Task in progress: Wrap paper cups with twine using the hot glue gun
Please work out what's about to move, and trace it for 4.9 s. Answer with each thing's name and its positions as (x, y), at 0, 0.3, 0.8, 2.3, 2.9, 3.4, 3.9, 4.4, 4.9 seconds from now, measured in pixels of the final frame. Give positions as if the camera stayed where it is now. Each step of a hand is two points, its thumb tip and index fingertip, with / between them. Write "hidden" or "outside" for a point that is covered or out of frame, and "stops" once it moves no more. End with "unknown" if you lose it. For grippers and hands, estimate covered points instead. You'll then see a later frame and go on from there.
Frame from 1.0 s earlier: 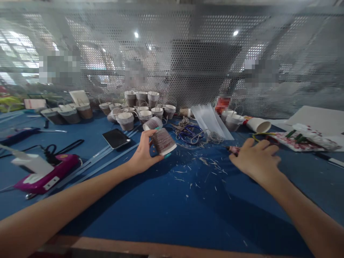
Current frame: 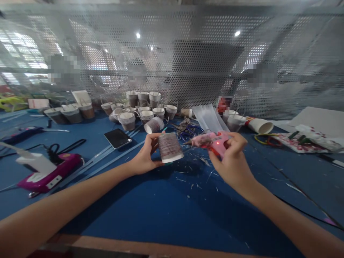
pink hot glue gun: (214, 142) (210, 147) (212, 144) (213, 144) (212, 143) (212, 143) (239, 146) (253, 161) (253, 161)
twine-wrapped paper cup: (170, 147) (163, 137) (167, 143) (167, 143) (168, 143) (167, 143) (168, 143) (170, 146) (169, 142)
left hand: (166, 163)/(162, 139) (164, 155)/(152, 131) (165, 159)/(157, 135) (165, 160)/(158, 135) (165, 160)/(158, 135) (165, 160)/(158, 135) (165, 159)/(158, 134) (167, 163)/(161, 137) (166, 158)/(159, 132)
right hand: (212, 151)/(223, 135) (212, 154)/(219, 138) (211, 151)/(228, 137) (217, 151)/(222, 138) (216, 150)/(220, 135) (219, 150)/(219, 135) (238, 148)/(249, 134) (197, 180)/(191, 169) (210, 151)/(211, 150)

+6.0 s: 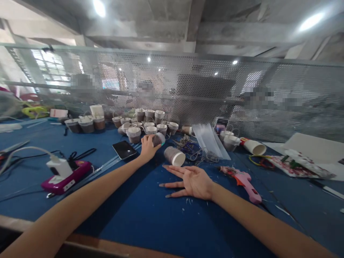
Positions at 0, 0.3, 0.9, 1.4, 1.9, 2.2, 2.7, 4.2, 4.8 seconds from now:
twine-wrapped paper cup: (174, 156) (179, 151) (179, 154) stops
twine-wrapped cup with handle: (158, 140) (157, 140) (164, 149) (161, 156) (159, 135) (166, 141) stops
twine-wrapped cup with handle: (134, 135) (134, 135) (134, 135) (134, 135) (134, 135) (134, 135) (136, 134) (142, 131) (152, 153)
twine-wrapped cup with handle: (124, 129) (124, 129) (124, 129) (124, 129) (124, 129) (124, 129) (124, 129) (124, 129) (134, 132)
left hand: (160, 145)/(157, 137) (156, 146)/(153, 135) (154, 155)/(159, 139) (157, 148)/(156, 145) (154, 144)/(156, 138) (155, 144)/(150, 134) (138, 140)/(135, 134) (144, 136)/(143, 133) (134, 130)/(129, 123)
right hand: (185, 167)/(169, 166) (192, 159)/(178, 152) (196, 159)/(184, 150) (193, 162)/(177, 154) (191, 162)/(178, 159) (191, 162)/(177, 160) (190, 164)/(179, 162) stops

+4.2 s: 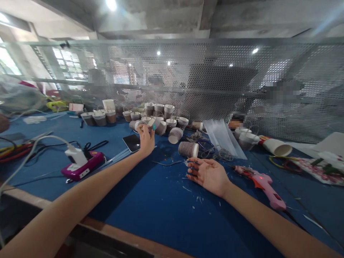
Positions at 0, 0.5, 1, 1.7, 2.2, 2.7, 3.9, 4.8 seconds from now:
twine-wrapped cup with handle: (151, 124) (161, 147) (161, 147) (161, 147) (161, 147) (161, 147) (160, 146) (166, 121)
twine-wrapped cup with handle: (136, 126) (142, 126) (144, 123) (135, 127) stops
twine-wrapped cup with handle: (161, 128) (161, 128) (161, 128) (161, 128) (162, 121) (167, 117) (159, 127) (159, 127)
left hand: (153, 130)/(152, 127) (143, 123)/(138, 117) (137, 125)/(137, 119) (156, 127)/(157, 119) (158, 126)/(161, 128) (161, 126)/(164, 128) (161, 136)/(163, 131) (161, 117)/(167, 114)

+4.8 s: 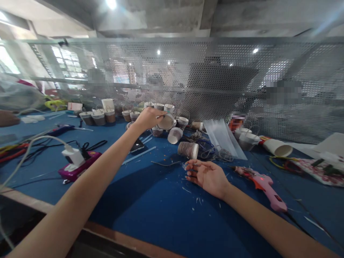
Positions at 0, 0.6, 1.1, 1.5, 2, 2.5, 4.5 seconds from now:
twine-wrapped cup with handle: (182, 123) (182, 123) (182, 123) (182, 123) (186, 122) (191, 114) (188, 123)
right hand: (200, 163)/(190, 163) (202, 163)/(202, 163) (195, 167)/(194, 157) (201, 168)/(198, 153) (207, 163)/(204, 156) (206, 164)/(204, 158) unknown

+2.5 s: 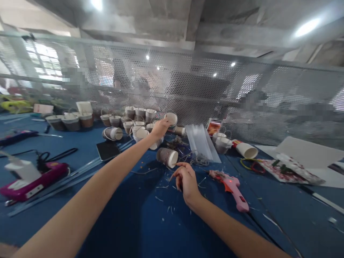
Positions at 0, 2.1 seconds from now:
twine-wrapped cup with handle: (170, 120) (167, 129)
left hand: (169, 126)/(171, 126) (159, 147)/(164, 143)

